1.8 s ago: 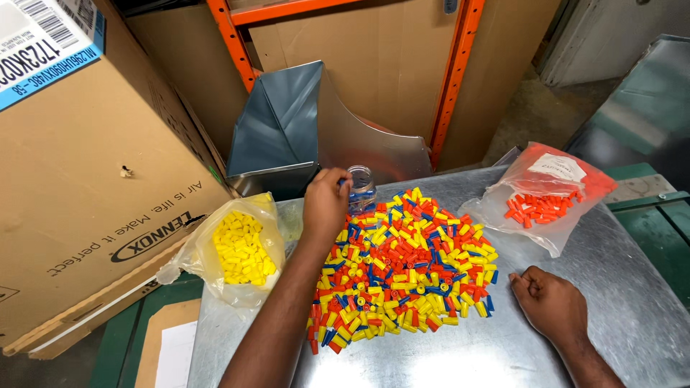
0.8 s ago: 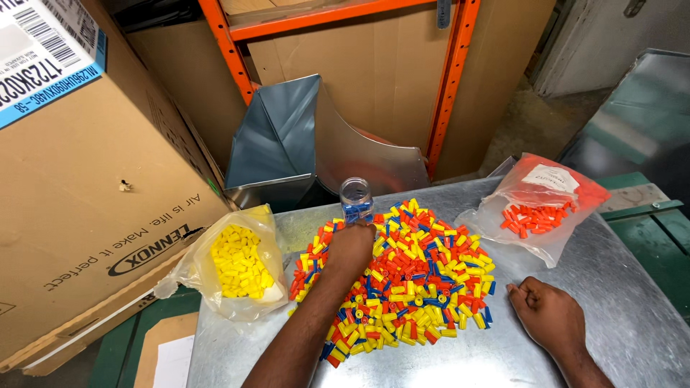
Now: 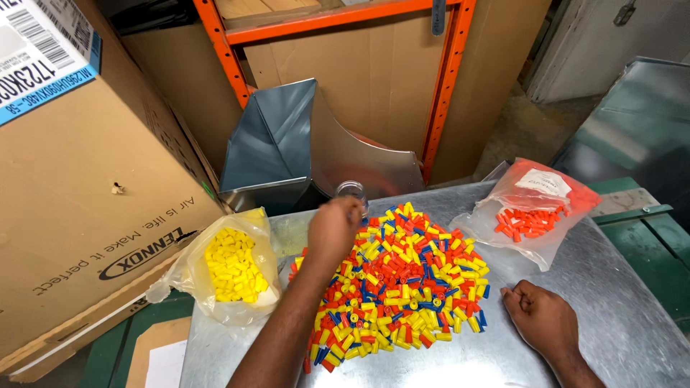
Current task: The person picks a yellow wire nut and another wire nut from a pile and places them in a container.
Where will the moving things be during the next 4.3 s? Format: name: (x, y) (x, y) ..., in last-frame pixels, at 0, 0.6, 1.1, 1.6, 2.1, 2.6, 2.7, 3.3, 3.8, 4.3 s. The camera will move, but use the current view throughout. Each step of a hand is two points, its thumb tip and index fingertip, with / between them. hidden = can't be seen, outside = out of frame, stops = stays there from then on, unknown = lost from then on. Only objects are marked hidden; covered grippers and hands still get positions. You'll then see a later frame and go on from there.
left hand: (359, 210)/(360, 208) (375, 253)/(376, 240) (379, 255)/(378, 240) (348, 266)/(348, 262) (234, 261)/(230, 239) (341, 262)/(344, 246) (346, 262)/(348, 249) (386, 232)/(388, 230) (494, 217)/(489, 213) (377, 239)/(381, 229)

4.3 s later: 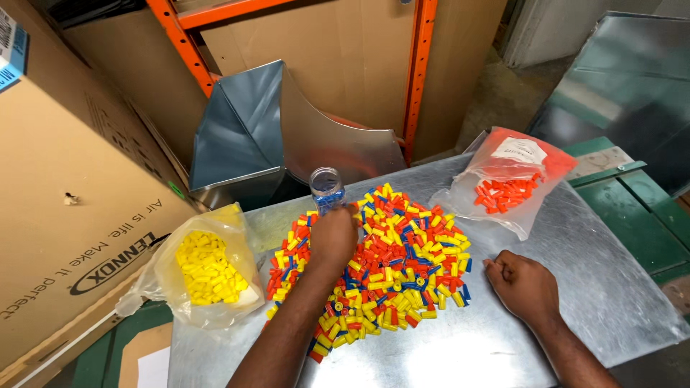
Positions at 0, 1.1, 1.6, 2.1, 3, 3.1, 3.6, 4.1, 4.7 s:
red wire nut: hidden (397, 214) (489, 188) hidden hidden hidden hidden hidden hidden
yellow wire nut: hidden hidden hidden hidden (356, 248) (325, 264) hidden hidden hidden
left hand: (355, 224)/(358, 214) (394, 210)/(398, 217) (487, 193)/(489, 195) (389, 202)/(397, 209) (352, 250)/(351, 241) (321, 271)/(320, 259) (227, 277)/(216, 263) (304, 247)/(297, 232) (312, 234)/(301, 224)

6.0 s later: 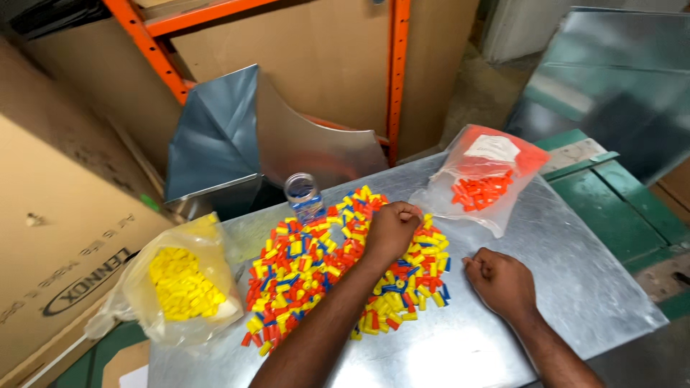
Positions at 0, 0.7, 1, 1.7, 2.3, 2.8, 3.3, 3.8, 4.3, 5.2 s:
left hand: (416, 218)/(418, 214) (305, 237)/(303, 221) (309, 235)/(304, 224) (314, 236)/(302, 228) (267, 266)/(265, 263) (177, 284)/(161, 262) (279, 246)/(269, 224) (279, 234)/(265, 227) (335, 204)/(342, 205) (352, 228)/(360, 219)

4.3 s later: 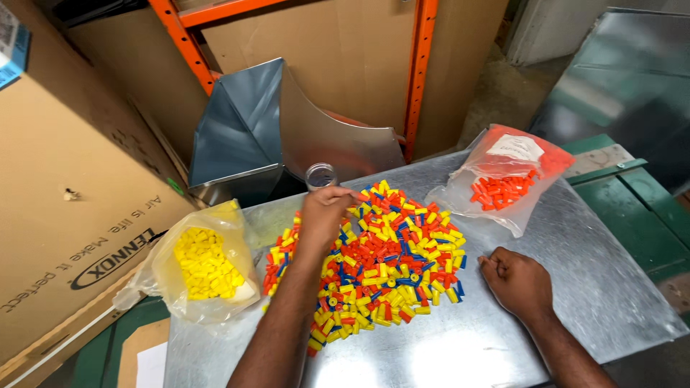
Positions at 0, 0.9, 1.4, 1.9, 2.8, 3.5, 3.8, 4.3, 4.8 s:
left hand: (356, 195)/(363, 196) (371, 220)/(378, 212) (337, 227)/(345, 216) (343, 230)/(340, 217) (334, 230)/(333, 224) (210, 266)/(191, 248) (289, 231)/(285, 218) (312, 217)/(310, 207) (306, 206)/(310, 199)

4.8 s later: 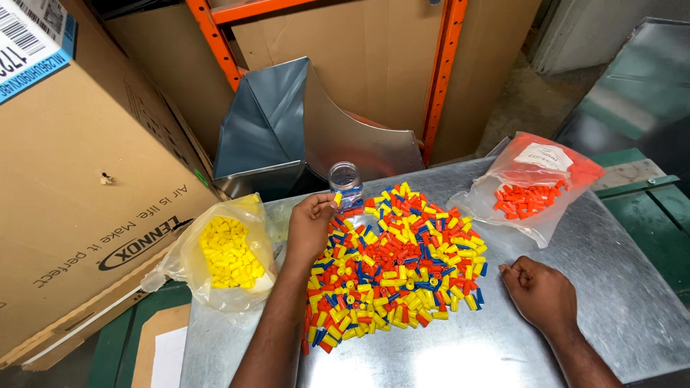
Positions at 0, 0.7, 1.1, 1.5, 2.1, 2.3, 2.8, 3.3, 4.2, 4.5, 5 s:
yellow wire nut: (337, 198) (275, 282) hidden hidden hidden hidden hidden hidden hidden hidden hidden
left hand: (332, 202)/(335, 196) (276, 292)/(274, 279) (233, 261)/(217, 244) (332, 235)/(325, 221) (358, 232)/(356, 214) (357, 230)/(354, 214) (357, 235)/(349, 222) (399, 202)/(407, 201) (395, 207)/(398, 198) (381, 224)/(380, 203) (378, 230)/(380, 204)

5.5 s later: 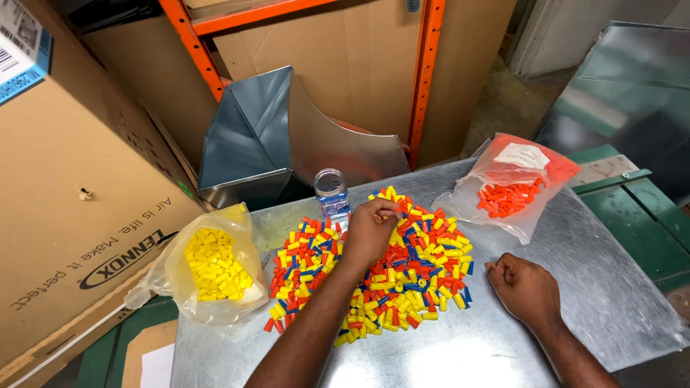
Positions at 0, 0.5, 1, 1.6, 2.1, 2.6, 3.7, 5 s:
red wire nut: (396, 213) (489, 203) hidden hidden hidden hidden hidden hidden
left hand: (394, 213)/(397, 208) (494, 205)/(490, 202) (371, 223)/(373, 208) (365, 226)/(361, 213) (470, 207)/(469, 206) (398, 215)/(403, 218) (415, 225)/(415, 224) (369, 231)/(366, 211)

